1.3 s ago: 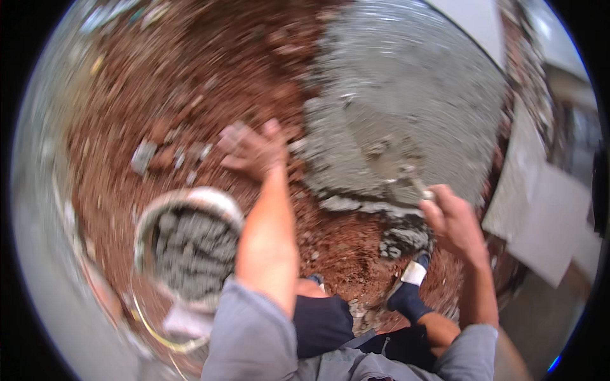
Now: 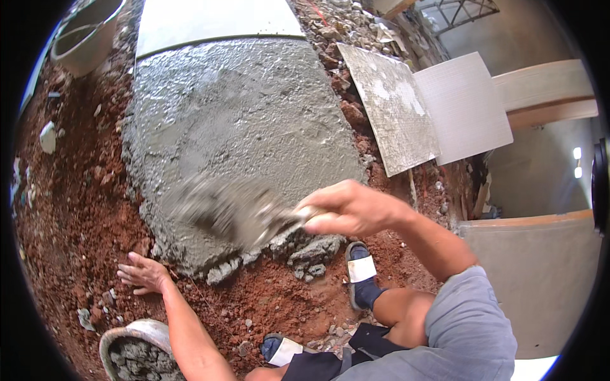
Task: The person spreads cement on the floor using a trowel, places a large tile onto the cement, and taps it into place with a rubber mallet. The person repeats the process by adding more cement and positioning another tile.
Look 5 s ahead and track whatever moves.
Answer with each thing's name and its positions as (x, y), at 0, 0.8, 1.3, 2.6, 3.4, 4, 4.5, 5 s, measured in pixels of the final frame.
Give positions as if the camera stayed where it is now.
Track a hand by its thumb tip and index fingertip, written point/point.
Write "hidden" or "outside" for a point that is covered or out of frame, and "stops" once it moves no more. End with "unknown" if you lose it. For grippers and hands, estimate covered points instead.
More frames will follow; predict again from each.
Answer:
metal cement trowel: (238, 213) (313, 119) (333, 104) (125, 359) outside (364, 169) (349, 156) (344, 176)
right hand: (313, 227)/(302, 217) (342, 125)/(347, 137) (352, 118)/(357, 129) (151, 357)/(142, 339) (257, 379)/(250, 362) (388, 200)/(390, 189) (370, 166)/(370, 167) (367, 193)/(366, 197)

